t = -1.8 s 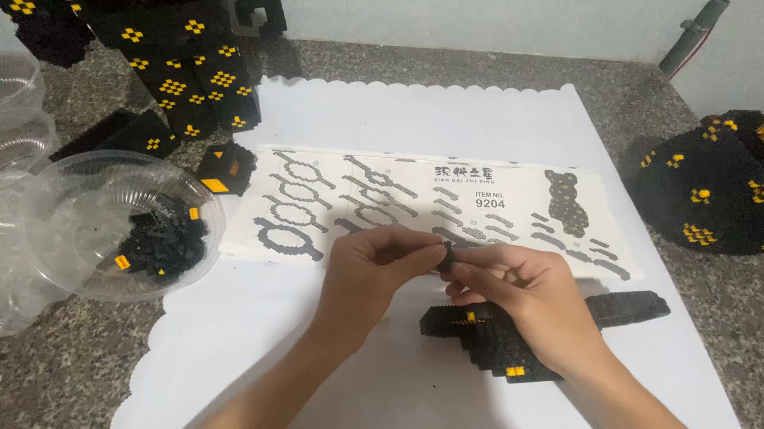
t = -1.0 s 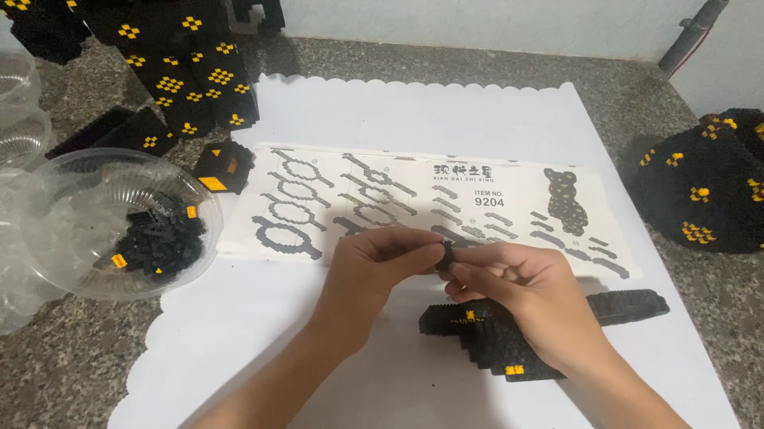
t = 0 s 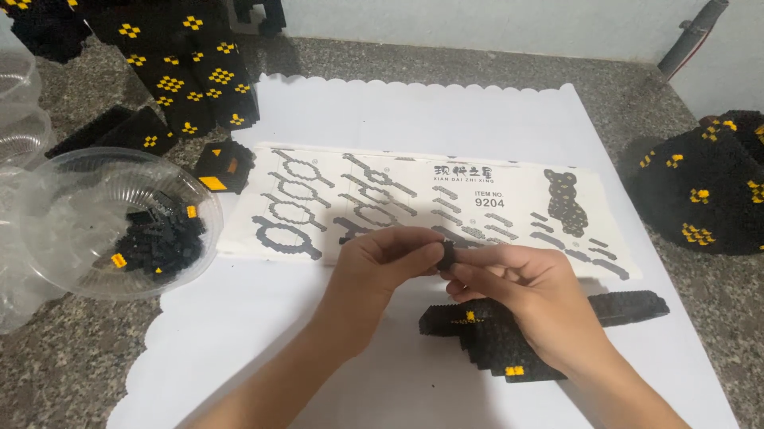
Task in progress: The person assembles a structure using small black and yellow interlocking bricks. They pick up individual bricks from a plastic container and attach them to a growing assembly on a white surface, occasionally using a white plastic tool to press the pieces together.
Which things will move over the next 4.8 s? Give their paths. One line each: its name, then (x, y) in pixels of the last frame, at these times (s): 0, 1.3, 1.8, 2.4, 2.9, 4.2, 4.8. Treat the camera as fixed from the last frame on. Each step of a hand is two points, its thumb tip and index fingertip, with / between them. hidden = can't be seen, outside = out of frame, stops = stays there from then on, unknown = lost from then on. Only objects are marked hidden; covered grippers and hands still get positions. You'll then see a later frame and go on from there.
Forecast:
small black brick cluster: (446, 255) (449, 258) (453, 240) (456, 237) (455, 238) (456, 245) (452, 239)
white plastic hammer tool: hidden hidden (345, 313) (443, 208) (453, 200) hidden (350, 246)
left hand: (439, 252)/(442, 242) (437, 253)/(449, 244) (360, 315)/(357, 286) (432, 218)/(437, 237) (456, 197)/(448, 221) (369, 239)/(374, 239) (274, 195)/(290, 189)
right hand: (456, 272)/(445, 267) (458, 277)/(445, 264) (467, 243)/(460, 238) (469, 247)/(459, 206) (476, 246)/(465, 203) (463, 250)/(454, 214) (458, 253)/(448, 238)

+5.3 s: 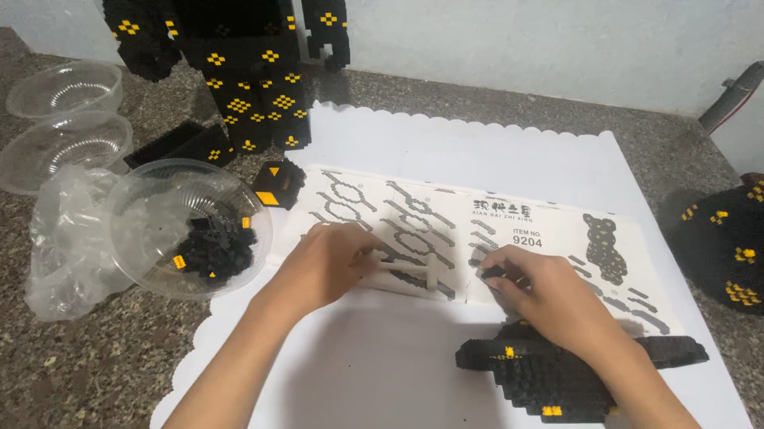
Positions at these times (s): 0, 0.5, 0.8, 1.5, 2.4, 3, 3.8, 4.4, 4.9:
small black brick cluster: (492, 273) (517, 242) (523, 238) (472, 272) (468, 276) (468, 282) stops
single black brick: (390, 265) (392, 267) (410, 245) (459, 273) hidden hidden hidden hidden hidden
left hand: (367, 259)/(368, 268) (386, 263)/(394, 263) (407, 250)/(409, 238) (455, 279)/(458, 268) (453, 279)/(457, 265) (452, 285)/(458, 274) stops
right hand: (495, 283)/(486, 274) (508, 250)/(503, 240) (523, 245)/(513, 223) (484, 277)/(462, 263) (485, 273)/(461, 258) (482, 276)/(460, 279) (480, 280)/(457, 282) (485, 279)/(459, 277) (487, 281)/(461, 272)

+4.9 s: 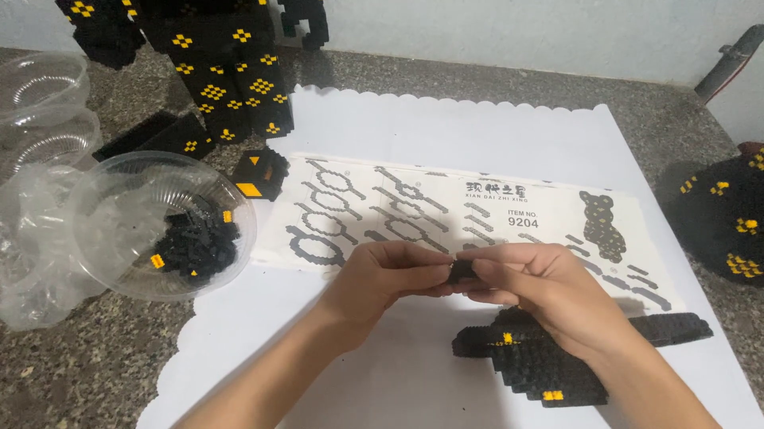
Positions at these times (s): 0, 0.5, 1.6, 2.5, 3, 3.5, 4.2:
small black brick cluster: (461, 271) (461, 272) (499, 265) (499, 266) (503, 270) (501, 264) (496, 265)
white plastic hammer tool: hidden hidden (475, 241) (499, 219) (495, 254) (430, 213) hidden
left hand: (443, 274)/(449, 262) (447, 274)/(449, 266) (472, 241)/(477, 236) (499, 224)/(501, 238) (486, 255)/(488, 262) (432, 216)/(429, 221) (449, 290)/(462, 274)
right hand: (480, 265)/(453, 257) (479, 268)/(453, 259) (518, 265)/(508, 250) (527, 265)/(518, 242) (524, 267)/(517, 247) (519, 268)/(512, 254) (512, 276)/(505, 257)

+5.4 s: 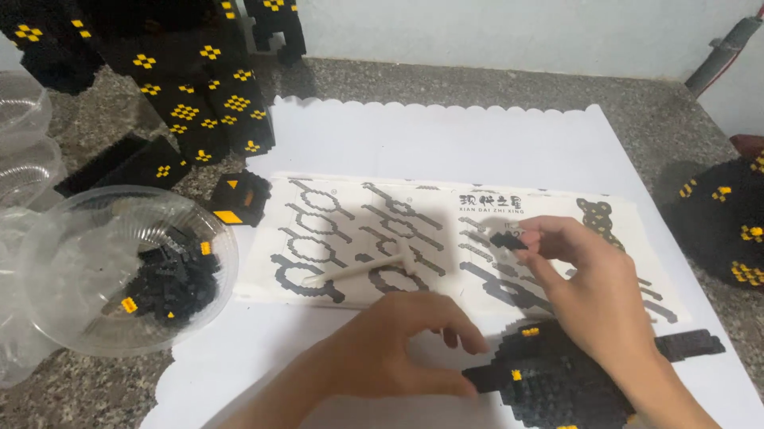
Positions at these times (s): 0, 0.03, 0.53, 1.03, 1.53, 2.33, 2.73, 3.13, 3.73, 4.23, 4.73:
small black brick cluster: (507, 241) (508, 240) (521, 229) (520, 231) (519, 231) stops
left hand: (471, 393)/(479, 353) (469, 401)/(478, 360) (471, 397)/(463, 383) (473, 386)/(459, 397) (470, 386)/(460, 400) (471, 392)/(476, 386) (469, 394)/(478, 368) (472, 388)/(481, 382) (473, 405)/(486, 384) (476, 399)/(489, 384) (476, 399)/(491, 378)
right hand: (527, 254)/(525, 238) (526, 253)/(525, 238) (537, 244)/(541, 225) (538, 244)/(539, 223) (537, 245)/(536, 223) (535, 247)/(535, 229) stops

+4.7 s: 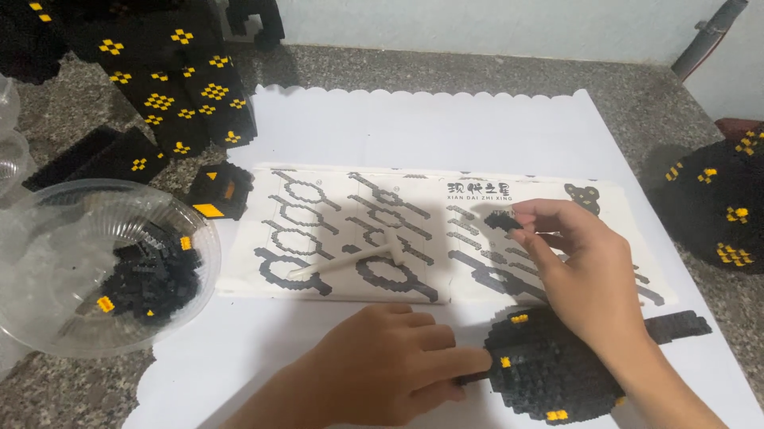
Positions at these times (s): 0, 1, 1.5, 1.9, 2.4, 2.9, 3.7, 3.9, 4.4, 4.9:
small black brick cluster: (501, 220) (490, 343) (484, 352) (495, 350) (465, 326) (433, 300) (462, 355) (474, 362) stops
left hand: (464, 389)/(479, 367) (476, 352)/(478, 328) (473, 365)/(469, 341) (481, 357)/(485, 349) (471, 342)/(459, 342) (440, 298)/(430, 296) (461, 350)/(463, 350) (477, 361)/(473, 363) (490, 373)/(483, 362) (469, 382)/(474, 365)
right hand: (521, 233)/(518, 218) (515, 344)/(502, 303) (514, 349)/(497, 316) (511, 367)/(498, 320) (515, 360)/(493, 319) (517, 389)/(509, 393) (514, 375)/(500, 380) (512, 359)/(501, 348) (503, 367)/(505, 345) (502, 359)/(498, 341)

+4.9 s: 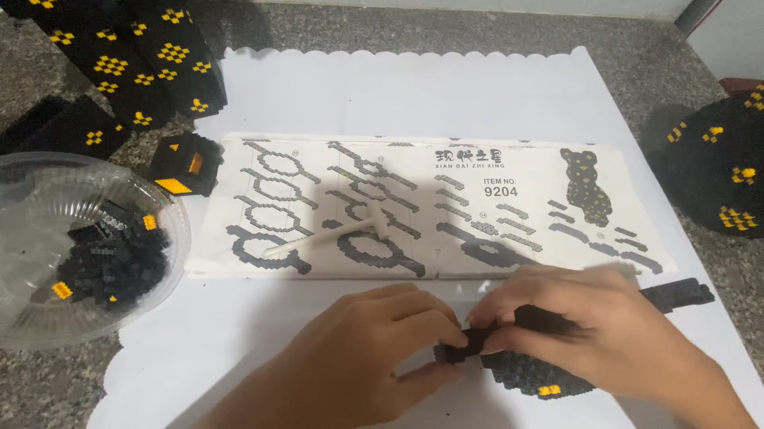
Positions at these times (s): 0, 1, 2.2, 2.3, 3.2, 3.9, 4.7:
white plastic hammer tool: (331, 235) hidden (463, 326) (471, 309) (438, 341) (470, 322) (477, 329)
flat black and yellow brick assembly: (546, 334) (543, 349) (580, 364) (574, 359) (565, 353) (557, 347) (565, 352)
left hand: (454, 366)/(460, 348) (396, 280)/(403, 265) (459, 333)/(462, 334) (447, 333)/(472, 299) (435, 348)/(420, 363) (452, 342)/(470, 328) (464, 333)/(469, 330)
right hand: (491, 339)/(486, 321) (477, 352)/(462, 314) (491, 355)/(466, 307) (488, 352)/(456, 284) (481, 349)/(451, 310) (484, 339)/(456, 312) (480, 344)/(462, 325)

